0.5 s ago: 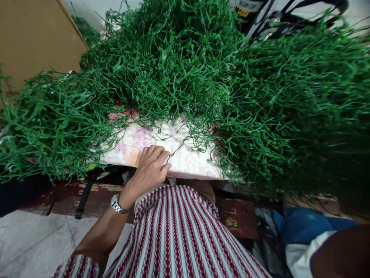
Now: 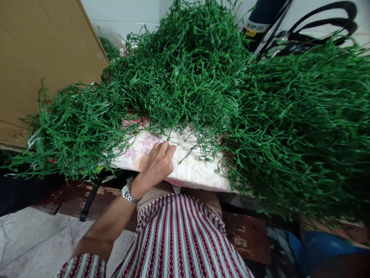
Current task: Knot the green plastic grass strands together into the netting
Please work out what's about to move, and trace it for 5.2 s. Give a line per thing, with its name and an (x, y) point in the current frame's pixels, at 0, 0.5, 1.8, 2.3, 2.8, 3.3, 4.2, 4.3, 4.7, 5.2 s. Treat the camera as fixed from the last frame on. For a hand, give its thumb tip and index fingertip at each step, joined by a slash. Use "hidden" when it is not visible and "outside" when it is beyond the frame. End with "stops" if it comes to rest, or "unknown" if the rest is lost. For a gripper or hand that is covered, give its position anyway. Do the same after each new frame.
bunch of green plastic grass strands: hidden hidden (204, 149) (187, 150) (173, 158) (177, 161) (176, 163) (179, 154) (194, 123) (181, 122)
left hand: (169, 154)/(175, 151) (166, 157)/(170, 159) (194, 139)/(196, 140) (180, 145)/(185, 139) (156, 160)/(166, 150) (162, 164)/(172, 155) (189, 137)/(190, 143) (190, 136)/(190, 143) (197, 116)/(198, 121) (175, 132)/(177, 134)

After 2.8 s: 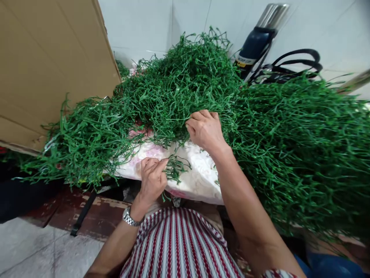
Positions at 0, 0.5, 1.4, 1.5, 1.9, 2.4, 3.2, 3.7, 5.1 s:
bunch of green plastic grass strands: (175, 168) (179, 170) (180, 172) (183, 164) (197, 135) (186, 135) (183, 171) (193, 175) (186, 187)
left hand: (159, 169)/(169, 159) (165, 173)/(175, 164) (191, 148)/(192, 153) (193, 147)/(193, 153) (200, 130)/(200, 135) (181, 143)/(182, 145) (169, 180)/(169, 181) (190, 179)/(193, 169) (181, 183)/(185, 187)
right hand: (190, 122)/(190, 126) (198, 115)/(195, 115) (204, 130)/(195, 129) (205, 127)/(195, 125) (212, 112)/(207, 109) (213, 113)/(213, 111) (199, 172)/(195, 170) (203, 173)/(199, 174) (191, 190)/(187, 180)

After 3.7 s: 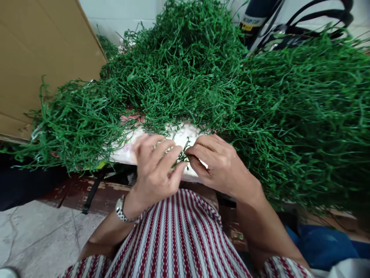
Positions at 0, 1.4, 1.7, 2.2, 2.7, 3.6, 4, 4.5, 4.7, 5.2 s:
bunch of green plastic grass strands: (182, 156) (176, 168) (177, 168) (179, 172) (173, 178) (172, 195) (168, 190) (173, 161) (170, 164) (173, 165)
left hand: (179, 161)/(182, 150) (172, 165)/(176, 168) (173, 164)/(176, 168) (177, 170)/(178, 173) (176, 169)/(175, 176) (182, 188)/(176, 194) (177, 171)/(178, 177) (174, 152)/(176, 155) (174, 153)/(177, 151) (170, 161)/(173, 161)
right hand: (193, 154)/(189, 155) (181, 171)/(176, 161) (178, 167)/(177, 164) (181, 175)/(181, 170) (191, 167)/(188, 171) (182, 191)/(187, 197) (196, 154)/(194, 162) (174, 159)/(171, 149) (173, 161)/(171, 150) (178, 162)/(176, 159)

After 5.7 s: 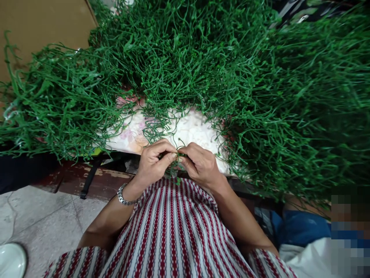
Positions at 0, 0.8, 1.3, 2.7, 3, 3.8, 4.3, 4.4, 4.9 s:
bunch of green plastic grass strands: (176, 163) (176, 182) (178, 162) (177, 156) (191, 152) (187, 156) (186, 159) (186, 160) (183, 150)
left hand: (176, 154)/(177, 158) (181, 176)/(173, 183) (178, 152)/(177, 159) (175, 142)/(176, 147) (192, 137)/(194, 141) (193, 136)/(192, 142) (187, 136)/(183, 147) (186, 133)/(179, 145) (180, 126)/(179, 136)
right hand: (179, 158)/(176, 155) (181, 176)/(188, 181) (181, 153)/(182, 155) unknown

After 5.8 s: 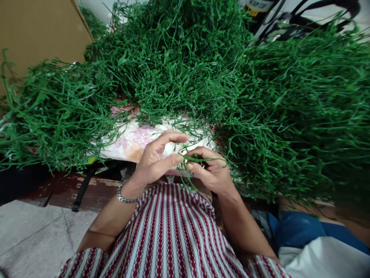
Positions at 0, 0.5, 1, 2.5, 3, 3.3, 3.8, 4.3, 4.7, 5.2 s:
bunch of green plastic grass strands: (188, 165) (182, 164) (176, 183) (168, 194) (176, 169) (185, 166) (190, 167) (182, 170) (184, 170) (183, 173)
left hand: (187, 157)/(192, 141) (174, 160)/(178, 162) (179, 174)/(170, 182) (160, 179)/(157, 185) (169, 154)/(171, 153) (181, 153)/(184, 152) (190, 160)/(192, 158) (180, 160)/(177, 158) (182, 162)/(181, 162) (179, 162)/(178, 166)
right hand: (186, 163)/(185, 157) (181, 160)/(178, 157) (179, 174)/(185, 178) (185, 184)/(186, 190) unknown

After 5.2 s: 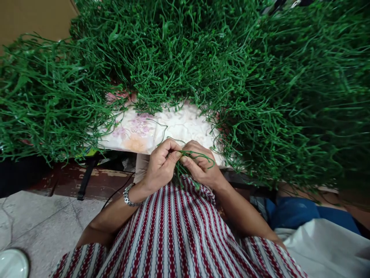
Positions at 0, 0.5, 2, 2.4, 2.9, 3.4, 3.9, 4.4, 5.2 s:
bunch of green plastic grass strands: (185, 162) (181, 162) (169, 154) (171, 145) (166, 144) (167, 146) (178, 146) (170, 139) (172, 145)
left hand: (181, 151)/(180, 155) (182, 160)/(169, 168) (178, 132)/(166, 145) (178, 131)/(166, 142) (176, 118)/(168, 129) (176, 114)/(170, 126) (170, 122)/(169, 111) (163, 133)/(168, 131) (166, 131)/(168, 134)
right hand: (182, 157)/(183, 160) (177, 164)/(181, 165) (174, 152)/(173, 147) (175, 146)/(177, 153) (206, 153)/(200, 155) (242, 135)/(235, 128) (184, 130)/(185, 138) (177, 131)/(171, 127) (171, 139)/(169, 136)

